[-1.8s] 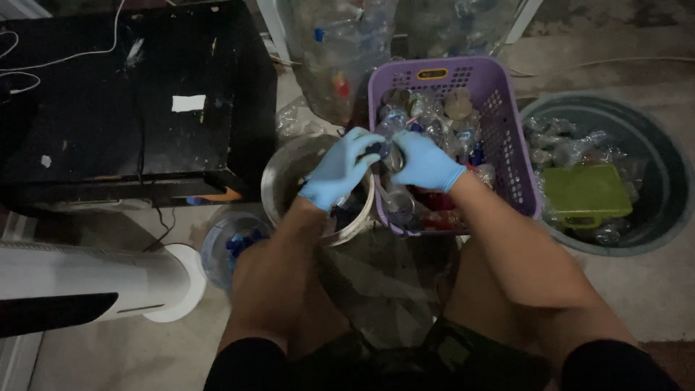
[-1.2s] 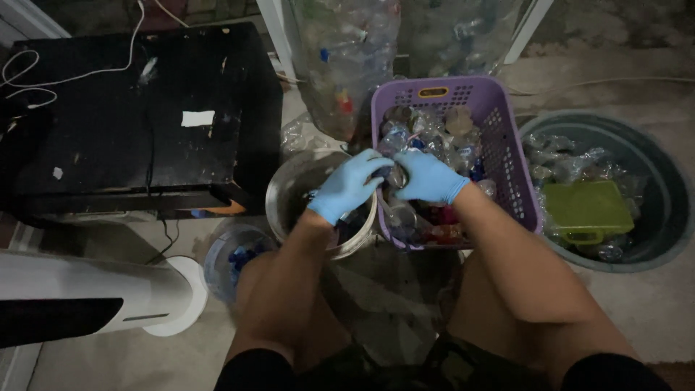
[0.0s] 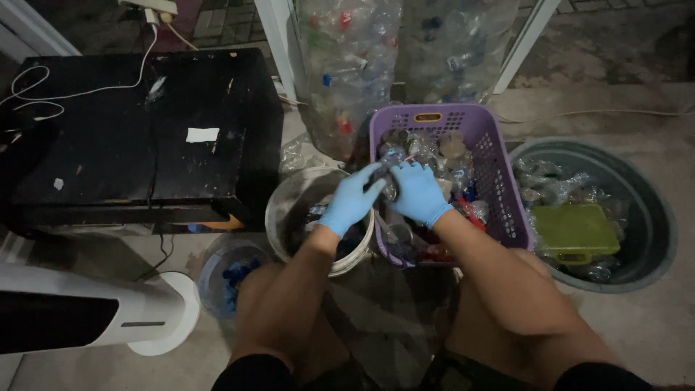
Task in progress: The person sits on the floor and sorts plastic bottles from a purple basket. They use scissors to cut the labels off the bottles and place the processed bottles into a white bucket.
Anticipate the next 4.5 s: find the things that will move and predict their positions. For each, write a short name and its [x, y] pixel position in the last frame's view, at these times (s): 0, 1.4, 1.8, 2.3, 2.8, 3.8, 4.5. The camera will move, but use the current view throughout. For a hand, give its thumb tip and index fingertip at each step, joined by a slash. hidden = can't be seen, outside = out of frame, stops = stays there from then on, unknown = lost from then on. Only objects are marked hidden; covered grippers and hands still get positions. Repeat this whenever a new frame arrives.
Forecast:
clear Aqua plastic bottle: [389, 186] [396, 196] [392, 200] [390, 179] [421, 169] [371, 168] [365, 165]
dark-handled scissors: [391, 248] hidden hidden hidden hidden [403, 237] [418, 211]
left hand: [384, 185]/[381, 170] [209, 241]/[207, 235] [212, 248]/[206, 247] [260, 215]/[253, 203] [433, 198]/[408, 150] [376, 163]/[370, 156] [360, 140]/[373, 146]
right hand: [390, 202]/[393, 177] [396, 211]/[393, 188] [391, 215]/[390, 192] [383, 188]/[383, 174] [413, 163]/[418, 154] [403, 249]/[411, 240] [418, 226]/[420, 218]

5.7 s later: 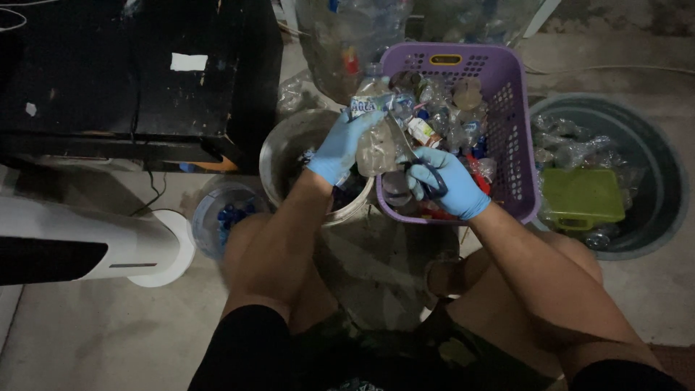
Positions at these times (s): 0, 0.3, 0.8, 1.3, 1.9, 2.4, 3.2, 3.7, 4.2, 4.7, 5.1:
clear Aqua plastic bottle: [374, 125] [368, 119] [347, 112] [348, 123] [358, 127] [402, 147] [409, 151] [407, 156] [410, 151] [415, 128] [409, 131]
blue and white Aqua label: [368, 105] [361, 100] [342, 94] [347, 101] [353, 107] [400, 134] [387, 126] [394, 135] [391, 133] [392, 134] [398, 137]
dark-handled scissors: [417, 165] [418, 165] [415, 175] [383, 200] [394, 205] stops
left hand: [390, 110]/[378, 108] [389, 102]/[376, 98] [352, 103]/[361, 98] [357, 112]/[359, 100] [367, 119]/[375, 109] [415, 149]/[398, 115] [388, 128]/[384, 131] [400, 138]/[394, 133] [401, 138]/[390, 119] [397, 136]/[390, 125] [407, 141]/[403, 134]
right hand: [414, 167]/[407, 161] [412, 167]/[408, 162] [410, 185]/[413, 178] [394, 212]/[397, 202] [394, 171]/[394, 157] [413, 133]/[409, 130] [420, 131]/[416, 129] [414, 136]/[415, 131] [409, 148]/[411, 129] [409, 144]/[440, 96] [402, 163]/[422, 105]

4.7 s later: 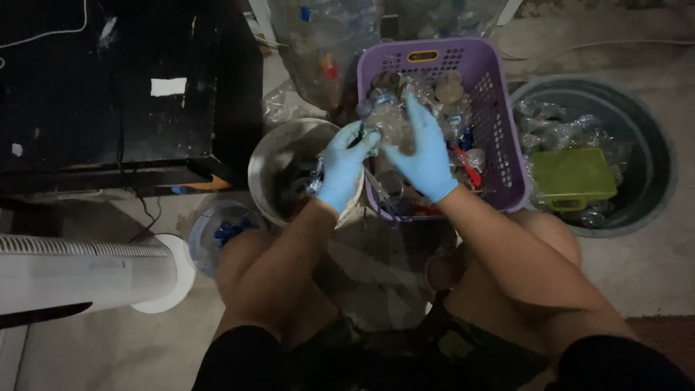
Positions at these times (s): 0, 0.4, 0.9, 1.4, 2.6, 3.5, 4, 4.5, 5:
clear Aqua plastic bottle: [391, 126] [387, 129] [383, 134] [366, 149] [360, 171] [373, 140] [375, 145] [370, 152] [366, 149]
blue and white Aqua label: [370, 134] [376, 136] [355, 143] [313, 164] hidden hidden hidden hidden hidden
left hand: [375, 135]/[368, 125] [386, 139]/[381, 132] [366, 144]/[365, 141] [312, 158]/[313, 154] [352, 134]/[358, 124] [381, 121]/[376, 118] [386, 106]/[366, 107] [369, 118]/[375, 105] [367, 129]/[367, 124]
right hand: [387, 142]/[412, 92] [383, 161]/[397, 102] [385, 163]/[390, 109] [370, 181]/[367, 137] [365, 175]/[351, 177] [370, 164]/[374, 153] [364, 160]/[375, 151] [361, 166]/[366, 179] [371, 173]/[376, 175]

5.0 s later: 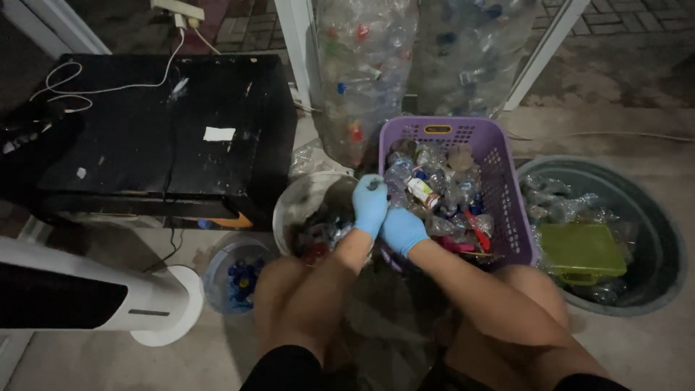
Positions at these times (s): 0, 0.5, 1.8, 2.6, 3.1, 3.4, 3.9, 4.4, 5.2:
clear Aqua plastic bottle: [380, 201] [398, 195] hidden [590, 261] stops
clear bottle with red and blue label: hidden hidden hidden hidden hidden [441, 173] [408, 188] [407, 227] [394, 197]
left hand: [382, 184]/[382, 179] [392, 168]/[389, 169] [394, 218]/[379, 200] [388, 215]/[359, 189] [392, 212]/[374, 188] [389, 209]/[372, 192] [366, 182]/[371, 176] [394, 258]/[408, 216] [393, 220]/[388, 204]
right hand: [383, 222]/[387, 224] [402, 213]/[410, 209] [617, 250]/[630, 260] [456, 192]/[461, 186] [438, 193]/[457, 189] [447, 185]/[449, 187] [432, 188]/[429, 172] [425, 222]/[414, 208] [424, 204]/[411, 164]

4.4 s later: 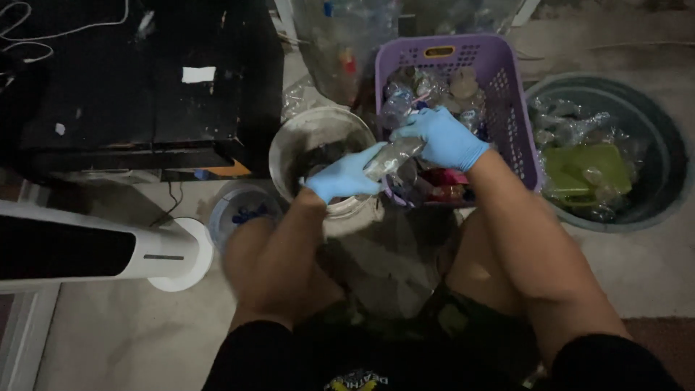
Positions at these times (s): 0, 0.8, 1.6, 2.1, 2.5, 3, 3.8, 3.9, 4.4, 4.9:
dark-handled scissors: [395, 193] [395, 193] [389, 190] [388, 187] [395, 158] [381, 158] [363, 165] [363, 165] [363, 164] [356, 168]
clear bottle with red and blue label: [393, 157] [377, 127] [329, 99] [323, 97] [317, 92] [308, 90] [304, 90] [302, 89] [314, 91] [310, 91]
left hand: [378, 190]/[393, 146] [377, 151]/[372, 135] [323, 111]/[338, 97] [318, 108]/[332, 91] [308, 106]/[328, 95] [303, 98]/[318, 94] [325, 100]/[309, 91] [324, 99]/[308, 89] [334, 102]/[316, 93] [330, 102]/[317, 92]
right hand: [412, 151]/[400, 137] [411, 132]/[393, 86] [399, 190]/[409, 191] [404, 188]/[412, 188] [415, 168]/[412, 165] [382, 161]/[381, 169] [374, 170]/[381, 184] [375, 170]/[381, 183] [377, 171]/[375, 176] [371, 178]/[369, 176]

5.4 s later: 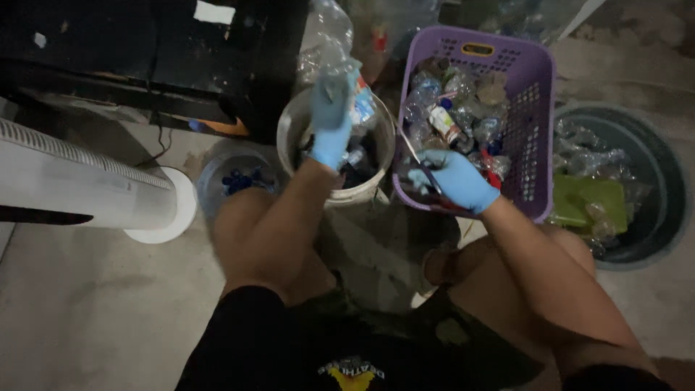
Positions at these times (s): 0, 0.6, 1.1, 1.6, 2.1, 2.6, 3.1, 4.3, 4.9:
dark-handled scissors: [421, 165] [410, 171] [424, 191] stops
clear bottle with red and blue label: [342, 63] [347, 77] [365, 89] [432, 113] [449, 108] [447, 108] [448, 107] [434, 111] [433, 112]
left hand: [351, 81]/[347, 66] [354, 85]/[343, 71] [358, 97]/[362, 92] [427, 138]/[407, 97] [421, 142]/[421, 138] [413, 133]/[410, 130] [409, 131]/[411, 129] [408, 126]/[405, 124] [414, 135]/[414, 132]
right hand: [415, 179]/[410, 170] [413, 187]/[423, 185] [410, 167]/[421, 161] [426, 138]/[425, 129] [435, 128]/[439, 126] [439, 122]/[441, 119] [438, 121]/[449, 112] [412, 161]/[442, 116] [412, 152]/[435, 123]

